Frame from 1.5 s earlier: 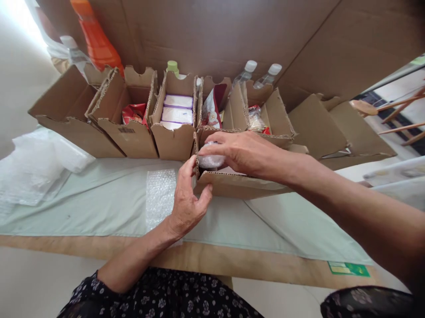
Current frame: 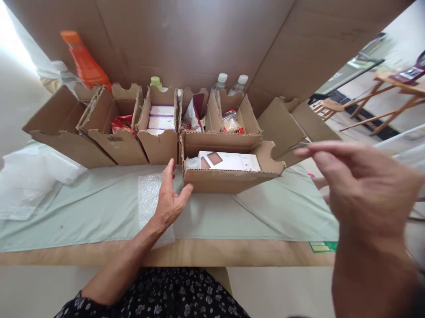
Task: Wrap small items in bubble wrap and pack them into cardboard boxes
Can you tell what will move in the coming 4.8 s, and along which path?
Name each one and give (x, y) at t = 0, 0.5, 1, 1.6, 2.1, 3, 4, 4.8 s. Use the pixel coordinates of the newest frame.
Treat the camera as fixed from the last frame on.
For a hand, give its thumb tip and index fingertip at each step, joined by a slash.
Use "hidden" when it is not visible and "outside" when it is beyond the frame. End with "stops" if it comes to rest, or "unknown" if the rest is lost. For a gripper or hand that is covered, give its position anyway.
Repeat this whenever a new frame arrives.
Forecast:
rolled bubble wrap: (193, 163) (148, 168) outside (217, 208) hidden hidden hidden hidden
cardboard box with white carton: (229, 164) (231, 155) (73, 144) (263, 207) (291, 195) (287, 171) (261, 120) (261, 120)
cardboard box with cracker packet: (236, 119) (236, 119) (236, 119) (236, 119) (236, 119) (236, 119) (231, 125) (286, 204)
left hand: (189, 183)/(173, 158) (176, 210)/(156, 175) (107, 223)/(64, 201) (221, 251)/(210, 206) (257, 178)/(248, 155) (268, 198)/(259, 176) (214, 231)/(220, 221) (226, 231)/(221, 196)
right hand: (312, 145)/(302, 139) (264, 209)/(264, 187) (197, 232)/(217, 173) (301, 235)/(293, 219) (270, 248)/(295, 235) (255, 224)/(274, 210) (236, 141)/(230, 133) (299, 251)/(303, 233)

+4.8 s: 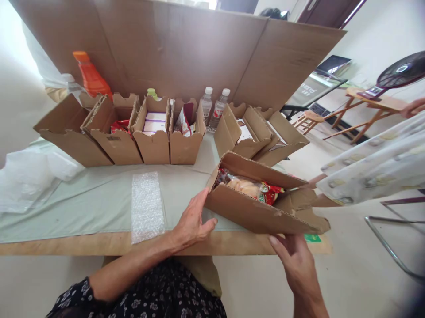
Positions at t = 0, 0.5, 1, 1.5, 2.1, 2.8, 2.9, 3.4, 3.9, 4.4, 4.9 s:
cardboard box with cracker packet: (262, 196) (228, 160) stops
short bubble wrap sheet: (147, 206) (147, 206) (143, 197) (125, 212) (127, 220) (124, 213) (133, 211) (77, 188) (74, 188) stops
long bubble wrap strip: hidden hidden hidden (29, 166) (49, 157) (145, 189) (158, 202) (164, 213) (152, 228) (150, 236) (185, 218)
left hand: (209, 219)/(206, 189) (187, 207)/(184, 183) (145, 228)/(149, 214) (104, 226)/(110, 214) (41, 160)/(26, 151) (115, 208)/(111, 203) (129, 208)/(125, 206) (78, 186)/(63, 174) (146, 210)/(151, 209) (150, 235)/(149, 201) (146, 203)/(154, 192)
right hand: (270, 233)/(276, 220) (236, 192)/(244, 182) (158, 220)/(157, 209) (129, 218)/(133, 211) (81, 182)/(74, 175) (151, 192)/(155, 189) (165, 201)/(168, 196) (177, 212)/(179, 217) (174, 214)/(179, 224) (181, 243)/(193, 253) (228, 218)/(236, 227)

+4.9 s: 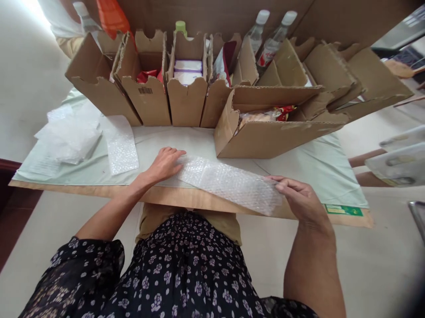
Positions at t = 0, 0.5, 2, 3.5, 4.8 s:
long bubble wrap strip: (226, 182) (199, 170) (199, 177) (198, 166) (199, 178)
left hand: (181, 166)/(187, 157) (155, 161)/(150, 145) (167, 176)/(172, 178) (190, 199)/(195, 191) (188, 178)/(188, 169)
right hand: (275, 185)/(279, 195) (254, 166)/(255, 163) (237, 181)/(235, 183) (208, 191)/(203, 189) (205, 189)/(203, 176)

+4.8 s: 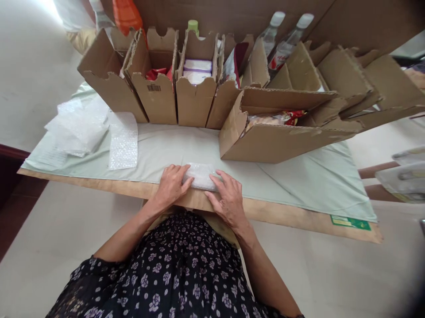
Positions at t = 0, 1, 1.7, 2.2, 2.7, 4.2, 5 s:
cardboard box with cracker packet: (282, 125) (282, 125) (284, 125) (285, 126) (280, 105) (292, 145) (284, 101)
long bubble wrap strip: (201, 177) (287, 176) (292, 147) (306, 135) (323, 128) hidden hidden
left hand: (190, 176)/(190, 167) (232, 187)/(242, 160) (267, 140)/(285, 139) (249, 152)/(237, 120) (224, 175)/(217, 148) (273, 189)/(267, 149) (258, 144)/(250, 125)
right hand: (206, 188)/(205, 175) (296, 177)/(295, 170) (302, 141)/(292, 144) (322, 151)/(324, 142) (336, 159)/(331, 145) (281, 183)/(285, 175) (261, 156)/(264, 139)

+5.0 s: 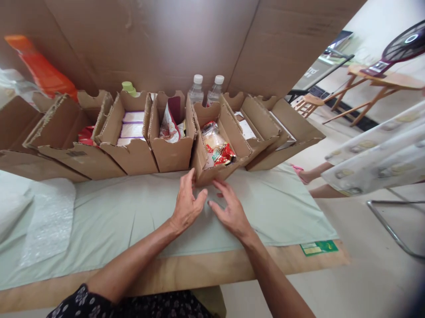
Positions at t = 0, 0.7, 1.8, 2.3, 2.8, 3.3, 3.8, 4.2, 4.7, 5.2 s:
cardboard box with cracker packet: (218, 143) (206, 122) stops
cardboard box with red-white pouch: (171, 131) (169, 130) (169, 184) (157, 183) stops
short bubble wrap sheet: (49, 221) (49, 221) (49, 221) (45, 207) (109, 230) (107, 247) (101, 248) (113, 242) (119, 245) (111, 278)
left hand: (204, 189)/(194, 168) (172, 221)/(171, 203) (144, 211)/(136, 193) (54, 235)/(53, 229) (122, 258)/(124, 256) (98, 273)/(106, 254) (98, 284)/(94, 261) (104, 260)/(106, 245) (110, 246)/(113, 231) (112, 272)/(118, 249)
right hand: (210, 200)/(210, 180) (180, 148)/(176, 140) (213, 197)/(208, 188) (202, 231)/(202, 225) (141, 268)/(116, 253) (129, 259)/(126, 254) (122, 266)/(116, 264) (121, 268)/(116, 260) (131, 259)/(125, 249) (126, 286)/(124, 251)

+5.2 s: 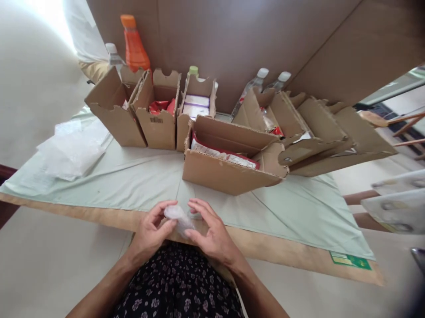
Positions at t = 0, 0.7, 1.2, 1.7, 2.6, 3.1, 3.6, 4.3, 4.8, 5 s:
cardboard box with red-white pouch: (231, 159) (239, 154) (240, 151) (235, 152) (227, 130) (257, 159) (249, 178) (249, 154) (235, 127) (237, 125)
short bubble wrap sheet: (179, 220) (256, 129) (220, 151) (226, 143) (209, 118) (227, 151) (244, 164) (249, 149) (241, 125) (242, 124)
left hand: (177, 217)/(177, 203) (238, 165)/(227, 151) (228, 168)/(226, 162) (199, 165)/(186, 131) (202, 187)/(179, 140) (208, 201)/(185, 158) (203, 168)/(203, 144) (220, 163)/(216, 151) (211, 158)/(208, 153) (216, 161)/(215, 159)
right hand: (185, 230)/(183, 206) (260, 136)/(255, 140) (225, 157)/(229, 161) (295, 170)/(297, 156) (291, 191)/(271, 172) (290, 200)/(276, 180) (263, 225)/(278, 208) (242, 198)/(250, 188) (244, 160)/(241, 163) (238, 160)/(233, 158)

